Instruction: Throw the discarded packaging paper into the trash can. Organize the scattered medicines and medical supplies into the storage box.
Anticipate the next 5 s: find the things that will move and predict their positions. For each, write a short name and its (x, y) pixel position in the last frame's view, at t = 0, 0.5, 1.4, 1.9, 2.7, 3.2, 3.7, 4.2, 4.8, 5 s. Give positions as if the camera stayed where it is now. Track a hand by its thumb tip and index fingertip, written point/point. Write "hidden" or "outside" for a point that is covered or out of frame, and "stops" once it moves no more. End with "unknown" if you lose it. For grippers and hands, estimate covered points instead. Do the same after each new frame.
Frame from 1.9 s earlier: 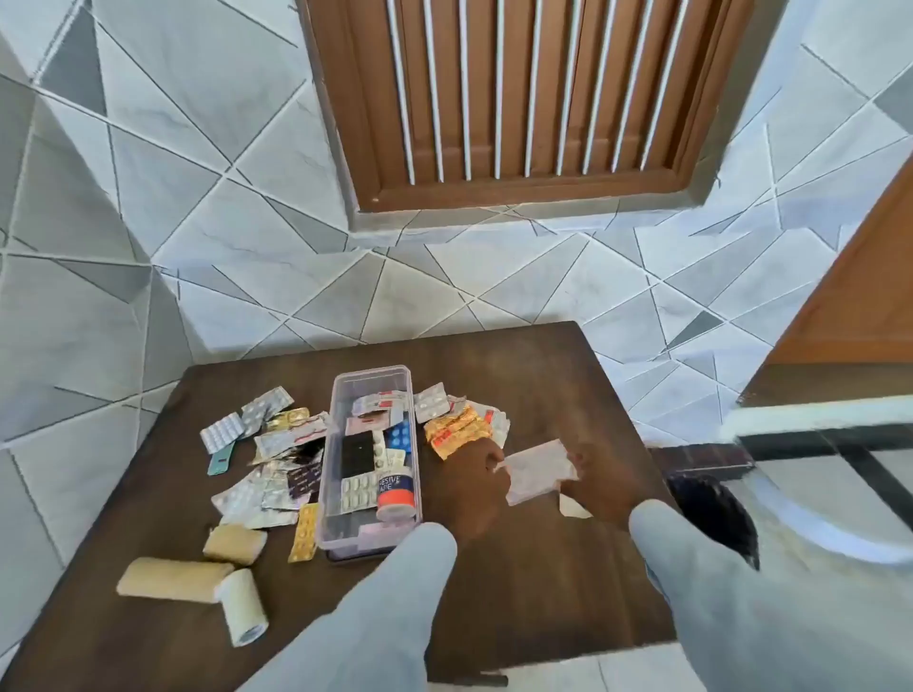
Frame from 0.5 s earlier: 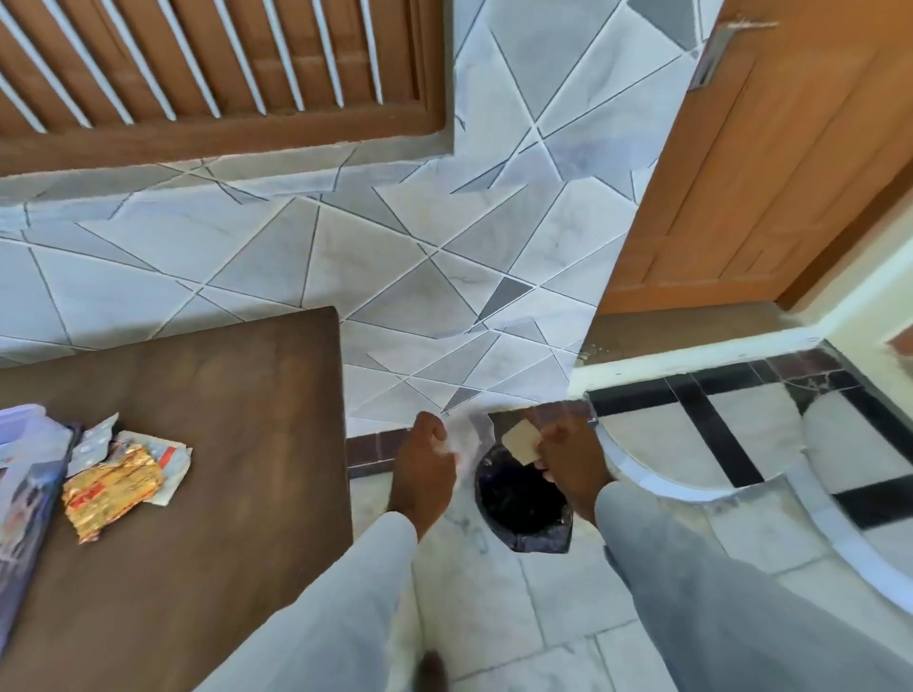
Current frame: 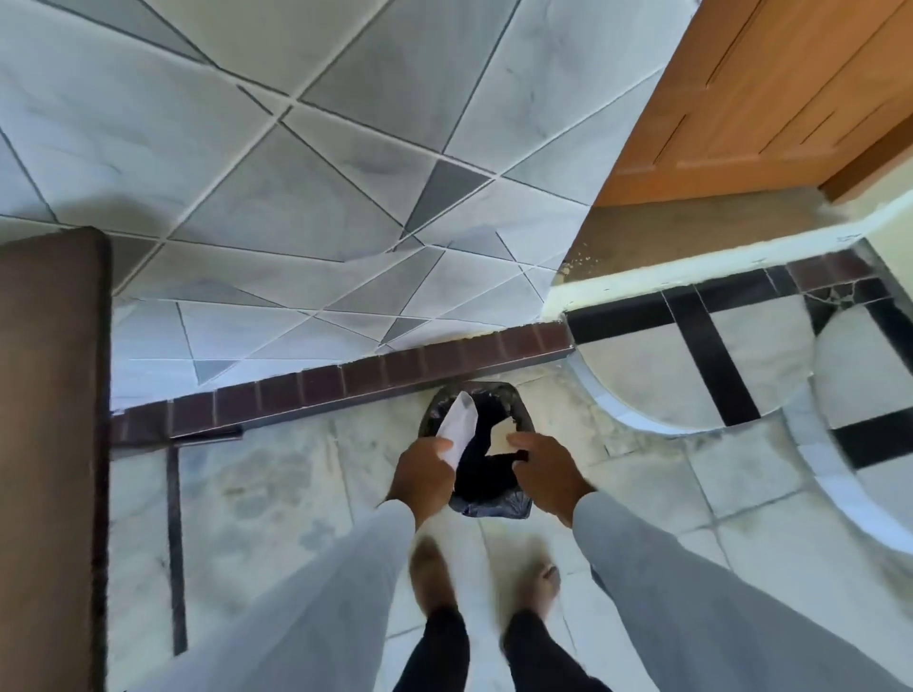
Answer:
left hand: (438, 460)/(456, 452) (465, 445)/(465, 445) (453, 408)/(457, 407) (256, 333)/(273, 316) unknown
right hand: (520, 465)/(509, 441) (500, 454)/(494, 434) (481, 402)/(487, 390) (284, 338)/(311, 295) unknown

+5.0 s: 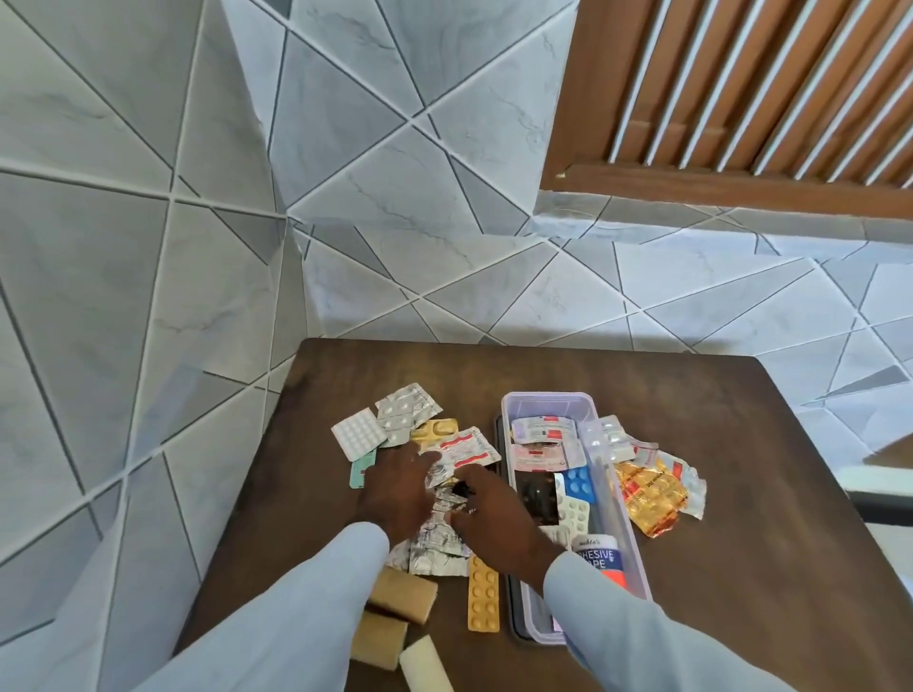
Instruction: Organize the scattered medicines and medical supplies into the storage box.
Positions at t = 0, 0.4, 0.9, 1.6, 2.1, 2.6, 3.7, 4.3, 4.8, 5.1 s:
long tan bandage roll: (375, 639) (375, 639) (339, 645) (389, 539) (565, 540) (556, 573) (543, 577) stops
short tan bandage roll: (405, 594) (405, 594) (397, 581) (598, 464) (598, 487) (599, 520) (591, 614) stops
left hand: (434, 489)/(438, 447) (391, 529)/(377, 525) (349, 612)/(349, 556) (398, 555)/(380, 517) (583, 548)/(551, 475) (555, 573)/(547, 505) (508, 510)/(511, 490) (364, 538)/(354, 515) (394, 538)/(368, 502) (393, 517)/(376, 489)
right hand: (449, 518)/(444, 479) (407, 606)/(419, 554) (409, 595)/(413, 567) (600, 476)/(608, 481) (596, 501)/(609, 476) (590, 531)/(604, 472) (610, 595)/(603, 557) (484, 534)/(480, 510) (439, 601)/(437, 510) (427, 582)/(436, 506)

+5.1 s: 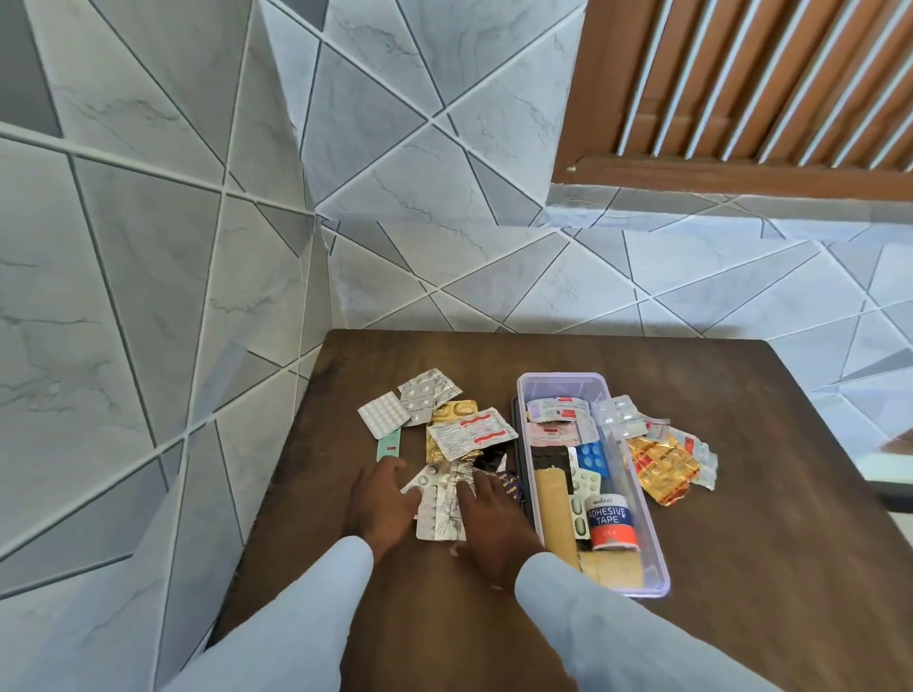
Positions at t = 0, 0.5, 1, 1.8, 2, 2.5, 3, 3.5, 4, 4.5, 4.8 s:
silver medicine strip with red stripes: (472, 434) (472, 434) (475, 429) (477, 425) (478, 424) (463, 411) (497, 416) (505, 416) (579, 387) (575, 419) (564, 416)
pale gold blister pack: (451, 415) (451, 415) (451, 415) (451, 415) (451, 415) (451, 415) (453, 431) (454, 426) (541, 372) (555, 388) (564, 398)
left hand: (421, 485)/(404, 461) (455, 456)/(451, 450) (459, 447)/(442, 427) (465, 456)/(438, 426) (454, 450)/(458, 434) (444, 449)/(444, 442) (450, 450)/(437, 454) (442, 450)/(445, 432) (549, 416)/(551, 387) (564, 434)/(560, 400) (568, 437)/(560, 401)
right hand: (454, 544)/(461, 476) (478, 501)/(476, 461) (511, 479)/(492, 448) (523, 423)/(516, 411) (526, 420)/(518, 413) (478, 425)/(475, 437) (514, 410)/(507, 410) (528, 410)/(515, 414) (602, 381)/(595, 386) (592, 419)/(589, 405) (582, 412)/(579, 405)

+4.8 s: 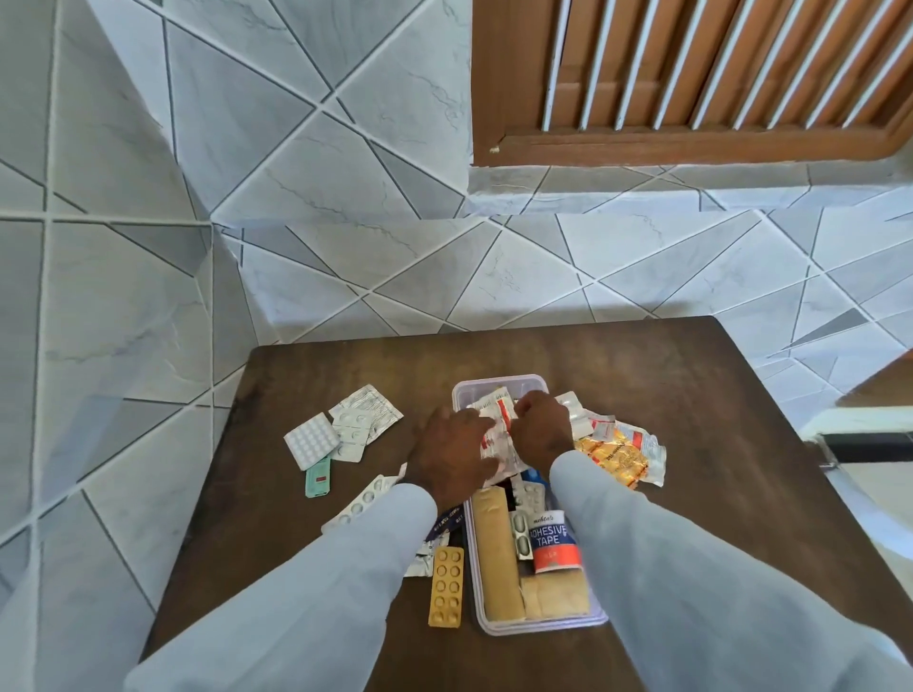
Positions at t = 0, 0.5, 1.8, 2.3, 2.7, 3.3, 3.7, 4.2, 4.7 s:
silver medicine strip with red stripes: (498, 429) (487, 446) (484, 442) (484, 442) (484, 442) (484, 442) (484, 442) hidden hidden
pale gold blister pack: (490, 419) (509, 433) stops
bunch of silver and dark blue medicine strips: (432, 544) (432, 544) (394, 523) (386, 511) (369, 520) (375, 499) (424, 473) (509, 433) (498, 424)
left hand: (500, 454)/(492, 413) (468, 432)/(473, 407) (380, 535)/(366, 492) (362, 524)/(369, 490) (338, 532)/(363, 486) (369, 495)/(380, 464) (407, 457)/(418, 423) (487, 437)/(495, 400) (490, 426)/(502, 421)
right hand: (518, 420)/(517, 412) (512, 438)/(512, 431) (398, 533)/(396, 521) (389, 541)/(408, 489) (390, 535)/(382, 500) (366, 520)/(396, 463) (442, 452)/(450, 430) (516, 439)/(518, 420) (501, 417)/(515, 419)

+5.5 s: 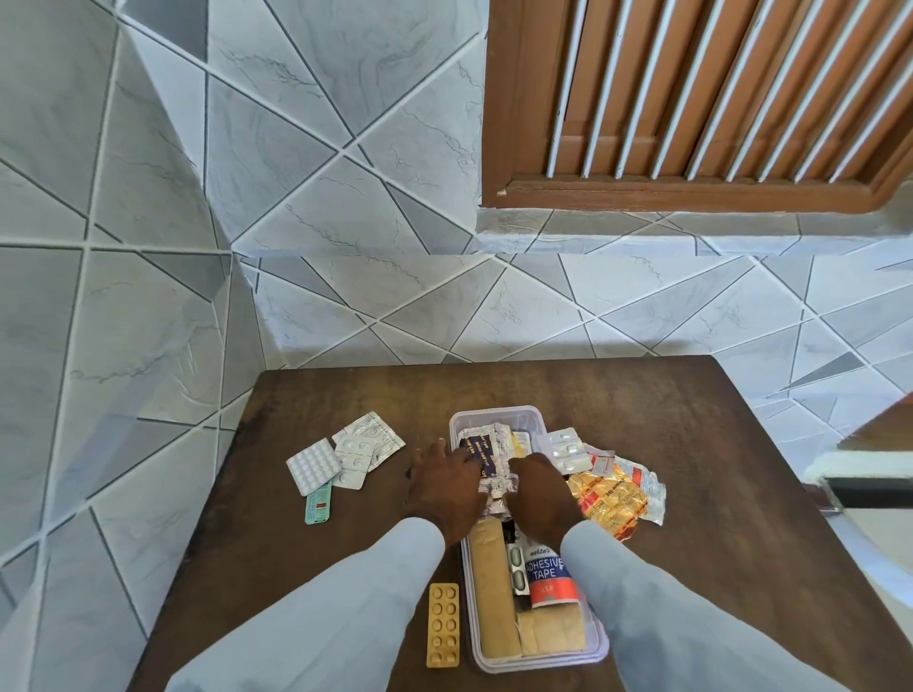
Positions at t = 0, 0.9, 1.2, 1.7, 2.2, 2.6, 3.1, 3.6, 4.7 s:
bunch of silver and dark blue medicine strips: (488, 459) (483, 478) stops
white blister pack with small green strip: (314, 467) (320, 464) (327, 467) (328, 485) (321, 522) (329, 525) (354, 512) (390, 484) (423, 465)
bunch of silver blister packs: (365, 447) (365, 447) (361, 445) (366, 447) (381, 434) (393, 435) (509, 447) (491, 462) (479, 453)
left hand: (488, 491)/(479, 460) (324, 488)/(306, 450) (330, 495)/(308, 440) (321, 500)/(313, 449) (314, 509)/(318, 483) (339, 525)/(300, 492) (344, 504)/(335, 477) (385, 478)/(376, 441) (425, 457)/(413, 432)
right hand: (513, 491)/(508, 467) (376, 462)/(393, 441) (346, 458)/(385, 431) (349, 461)/(387, 435) (381, 433)/(392, 422) (398, 433)/(403, 422) (526, 445)/(524, 431) (491, 463)/(515, 438) (488, 452)/(488, 437)

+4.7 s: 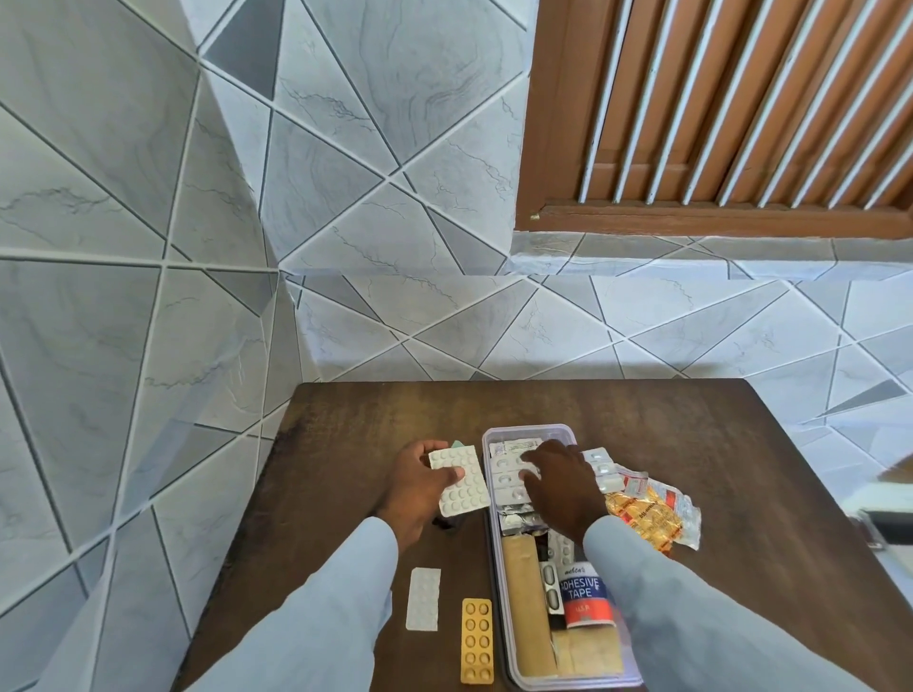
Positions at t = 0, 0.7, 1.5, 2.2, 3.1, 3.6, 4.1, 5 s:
white blister pack with small green strip: (459, 479) (555, 507) (552, 466) (516, 466) stops
small white blister strip: (424, 599) (424, 599) (424, 599) (424, 599) (424, 599) (409, 595) (406, 537) (438, 552)
orange-yellow blister strip: (476, 641) (476, 641) (476, 641) (476, 641) (476, 641) (476, 641) (511, 614) (575, 565)
left hand: (462, 472)/(449, 446) (557, 501)/(553, 463) (514, 453)/(522, 441) (489, 455)/(501, 441) (432, 552)/(423, 542) (412, 602)/(414, 553) (405, 541)/(420, 509) (447, 561)/(439, 522)
right hand: (522, 469)/(522, 455) (572, 501)/(572, 470) (578, 449)/(581, 430) (519, 466)/(528, 447) (605, 513)/(604, 499) (475, 633)/(462, 585) (462, 627)/(452, 591) (580, 549)/(562, 523)

